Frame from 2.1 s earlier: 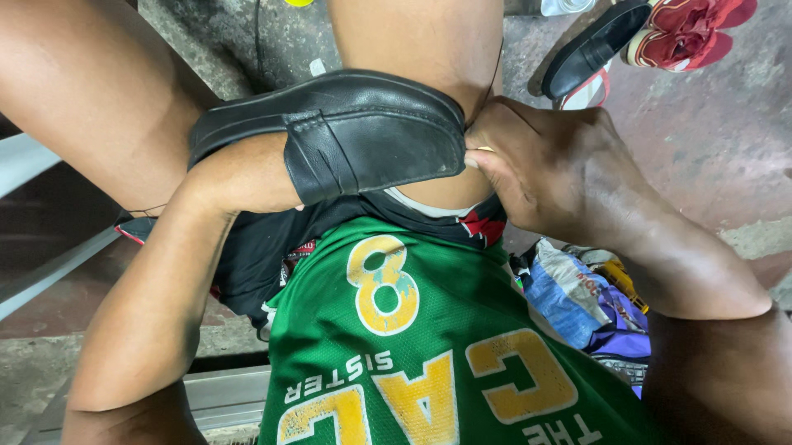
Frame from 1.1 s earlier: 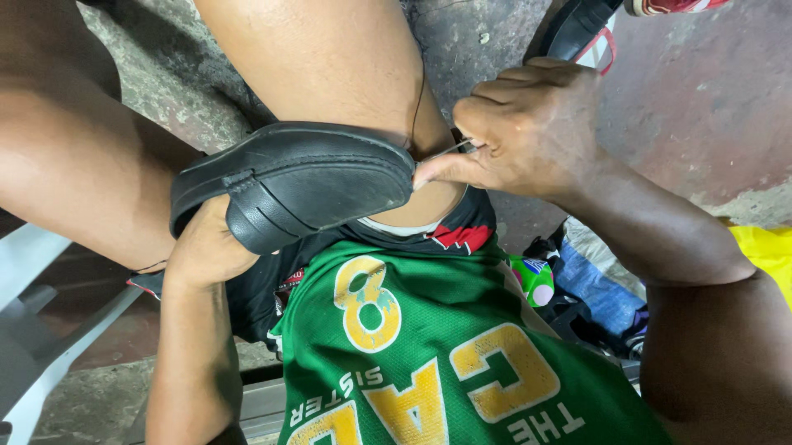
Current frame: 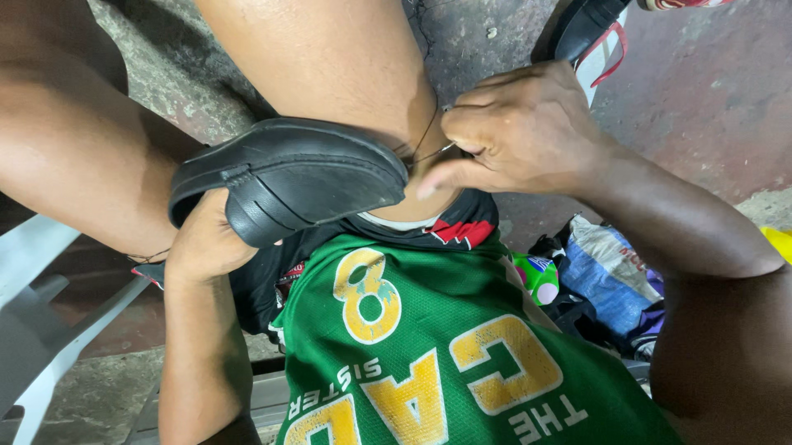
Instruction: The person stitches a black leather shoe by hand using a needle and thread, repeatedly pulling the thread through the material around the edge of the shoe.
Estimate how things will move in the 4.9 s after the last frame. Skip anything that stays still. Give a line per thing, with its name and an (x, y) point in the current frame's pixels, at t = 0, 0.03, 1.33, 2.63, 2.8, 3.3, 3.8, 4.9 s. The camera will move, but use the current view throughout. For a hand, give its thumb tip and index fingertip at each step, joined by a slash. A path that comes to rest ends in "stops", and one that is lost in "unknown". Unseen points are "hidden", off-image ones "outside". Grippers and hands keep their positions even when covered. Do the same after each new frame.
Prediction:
black leather loafer: (290, 177) (288, 175) (253, 172) stops
wooden-handled stitching awl: (445, 148) (446, 145) hidden hidden hidden hidden hidden (735, 33)
black thread: (423, 136) (422, 138) (444, 167) (443, 180) (441, 183) (423, 184) (394, 179) (433, 166)
left hand: (285, 212)/(287, 206) (285, 210)/(288, 205) (442, 198)/(422, 178) (438, 188)/(435, 154) (433, 182)/(433, 157) (417, 163)/(414, 154) (393, 177)/(393, 133) (462, 226)/(449, 89)
right hand: (433, 188)/(485, 142) (437, 194)/(487, 142) (471, 171)/(467, 187) (444, 207)/(474, 192) (448, 206)/(458, 190) (435, 213)/(458, 207) (396, 203)/(411, 164) (615, 10)/(607, 15)

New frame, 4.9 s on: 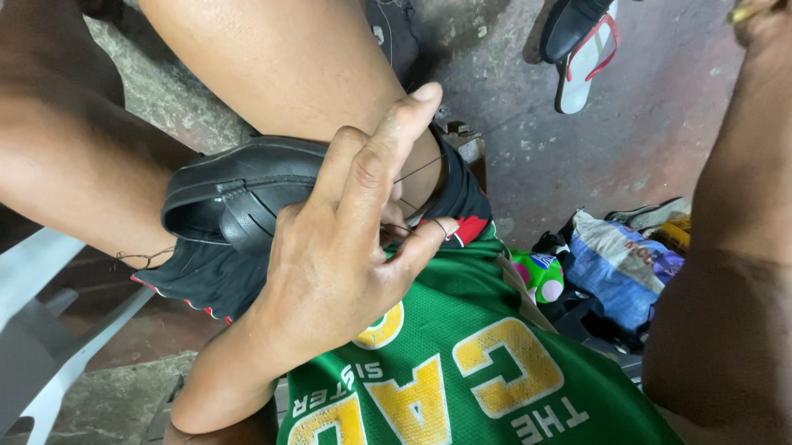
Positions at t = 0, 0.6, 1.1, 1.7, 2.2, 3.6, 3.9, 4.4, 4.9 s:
black leather loafer: (262, 188) (262, 188) (262, 188) (223, 178) (225, 163) (278, 176) (286, 170) (271, 177) (273, 180)
wooden-handled stitching awl: (742, 15) (456, 192) (502, 175) (420, 120) (415, 96) (443, 171) (481, 102) (452, 118) (364, 210)
black thread: (427, 164) (439, 222) (466, 176) (150, 242) (177, 248) (399, 162) (380, 152) (367, 156) (341, 151)
left hand: (448, 226)/(422, 89) (453, 213)/(410, 78) (290, 232)/(269, 206) (218, 225)/(204, 275) (117, 283)/(111, 298) (243, 197)/(255, 189) (252, 203)/(258, 188) (238, 220)/(240, 183) (273, 215)/(275, 213)
right hand: outside/(607, 1) (479, 171)/(471, 137) (518, 170)/(478, 133) (378, 162)/(371, 81) (372, 144)/(365, 66) (410, 235)/(372, 94) (387, 227)/(373, 110) (404, 144)/(422, 143) (288, 210)/(329, 205)

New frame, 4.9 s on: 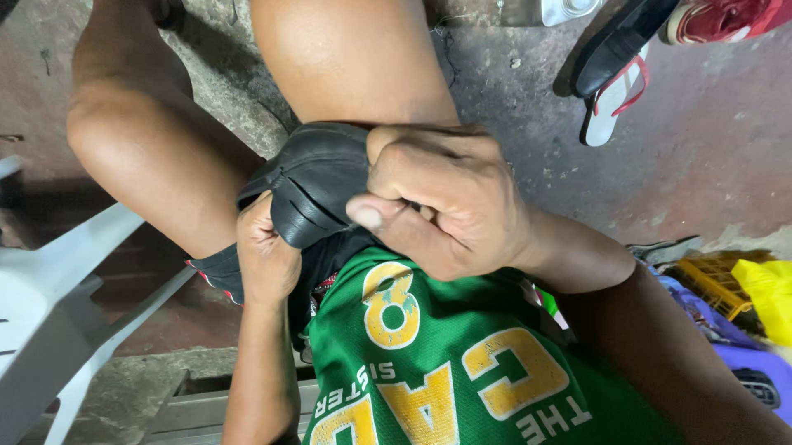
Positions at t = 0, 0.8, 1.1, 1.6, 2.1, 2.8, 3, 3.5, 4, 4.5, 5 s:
black leather loafer: (316, 179) (369, 176) (367, 177) (327, 184) (326, 237) (285, 221) (285, 219) (304, 207) (315, 184) (317, 181) (299, 183)
wooden-handled stitching awl: (426, 213) (455, 93) (444, 25) (488, 67) (417, 231) (325, 257) (336, 256) (378, 249) (388, 232) (399, 214) (398, 202)
black thread: (390, 158) (342, 143) (346, 157) (427, 150) (151, 185) stops
left hand: (309, 213)/(310, 212) (426, 194)/(356, 118) (422, 186)/(365, 125) (227, 212)/(98, 159) (351, 245)/(324, 199) (308, 269)/(242, 220) (313, 270)/(249, 223) (350, 252)/(299, 203) (380, 229)/(347, 176) (392, 231)/(357, 171) (385, 218)/(351, 168)
right hand: (357, 206)/(392, 205) (441, 66)/(451, 125) (402, 58)/(425, 112) (520, 85)/(502, 67) (422, 222)/(406, 206) (345, 250)/(321, 239) (358, 248)/(323, 242) (404, 244)/(365, 233) (427, 230)/(410, 207) (412, 212)/(400, 203) (445, 197)/(404, 191)

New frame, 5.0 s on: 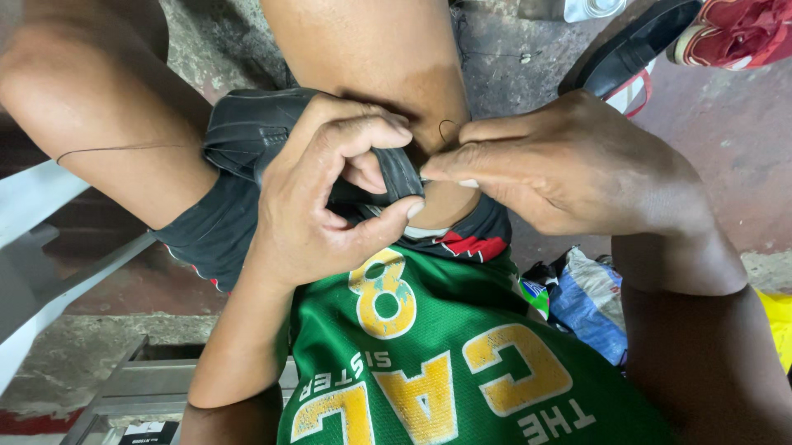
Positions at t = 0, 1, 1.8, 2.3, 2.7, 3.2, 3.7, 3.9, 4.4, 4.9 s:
wooden-handled stitching awl: (427, 180) (425, 187) (427, 187) (459, 159) (431, 202) (453, 186) (418, 193) (458, 176) (468, 166) (447, 181)
left hand: (414, 195)/(392, 135) (398, 193)/(386, 140) (403, 203)/(382, 142) (389, 208)/(366, 147) (388, 211)/(363, 139) (392, 208)/(372, 141) (400, 203)/(383, 148) (399, 206)/(385, 145) (401, 209)/(387, 149) (398, 204)/(388, 139)
right hand: (478, 181)/(436, 169) (482, 176)/(428, 176) (433, 203)/(471, 174) (466, 167)/(482, 151) (447, 202)/(419, 187) (470, 213)/(419, 194) (453, 188)/(427, 182) (438, 188)/(421, 184) (426, 194)/(418, 186) (426, 188)/(417, 180)

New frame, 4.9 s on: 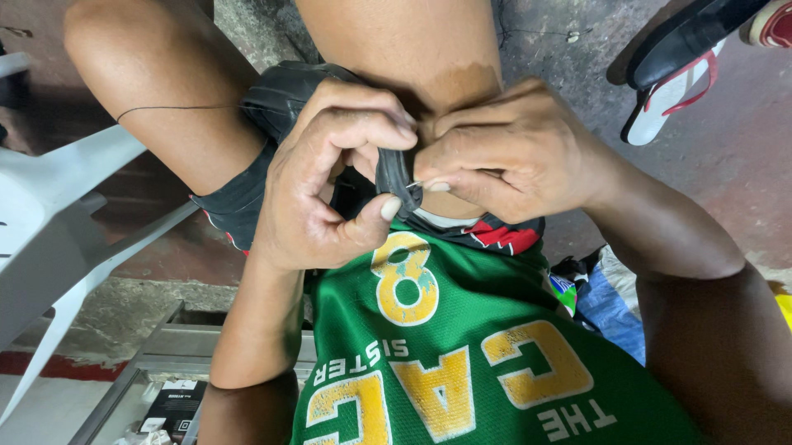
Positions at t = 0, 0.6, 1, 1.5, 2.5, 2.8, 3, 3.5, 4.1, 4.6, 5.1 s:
black leather loafer: (337, 138) (353, 142) (331, 143) (302, 119) (316, 118) (318, 114) (328, 127) (350, 133) (368, 126) (332, 128) (330, 126)
wooden-handled stitching awl: (458, 176) (448, 165) (441, 158) (433, 150) (452, 146) (456, 138) (484, 137) (544, 135) (562, 130) (512, 131) (486, 128)
black thread: (171, 108) (171, 108) (171, 108) (171, 108) (171, 108) (171, 108) (171, 108) (160, 207) (214, 242) hidden hidden
left hand: (404, 198)/(396, 131) (366, 185)/(308, 123) (295, 191)/(304, 154) (377, 181)/(372, 114) (382, 154)/(376, 108) (356, 148)/(363, 103) (314, 173)/(313, 126) (143, 216)/(142, 221) (280, 213)/(232, 183) (225, 189)/(244, 186) (342, 159)/(358, 117)
right hand: (436, 181)/(427, 174) (478, 191)/(451, 167) (468, 179)/(453, 161) (458, 157)/(441, 142) (475, 156)/(462, 142) (479, 140)/(474, 133) (486, 139)/(484, 131) (510, 132)/(503, 119) (541, 140)/(528, 116) (529, 143)/(513, 123) (516, 152)/(499, 131)

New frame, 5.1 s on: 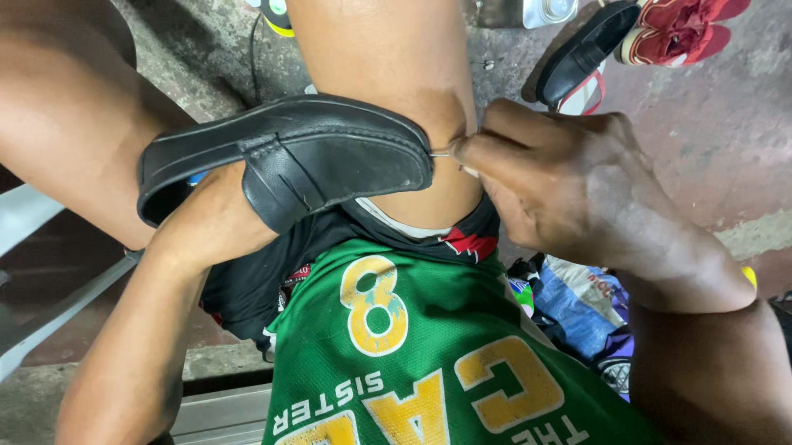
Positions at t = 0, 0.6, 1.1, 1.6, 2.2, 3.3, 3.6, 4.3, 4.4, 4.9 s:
black leather loafer: (295, 158) (296, 155) (299, 159) (293, 160) (290, 159) (275, 148) stops
wooden-handled stitching awl: (450, 152) (431, 167) (446, 163) (485, 143) (499, 166) (541, 134) (547, 130) (539, 127) (540, 127) (485, 168)
black thread: hidden hidden hidden (459, 152) (473, 154) (522, 144) (538, 142) (549, 144) (548, 141) (503, 137)
left hand: (310, 189)/(321, 146) (314, 186)/(330, 153) (303, 184)/(319, 160) (290, 183)/(305, 166) (247, 191)/(249, 174) (465, 160)/(462, 137) (469, 159)/(459, 144) (479, 159)/(472, 137) (483, 156)/(476, 143) (449, 134)/(450, 113)
right hand: (481, 172)/(463, 154) (449, 172)/(439, 155) (443, 177)/(467, 148) (448, 176)/(523, 137) (447, 168)/(441, 139) (497, 149)/(498, 145) (511, 149)/(509, 147) (510, 151)/(504, 151) (509, 151)/(504, 150) (434, 202)/(453, 165)

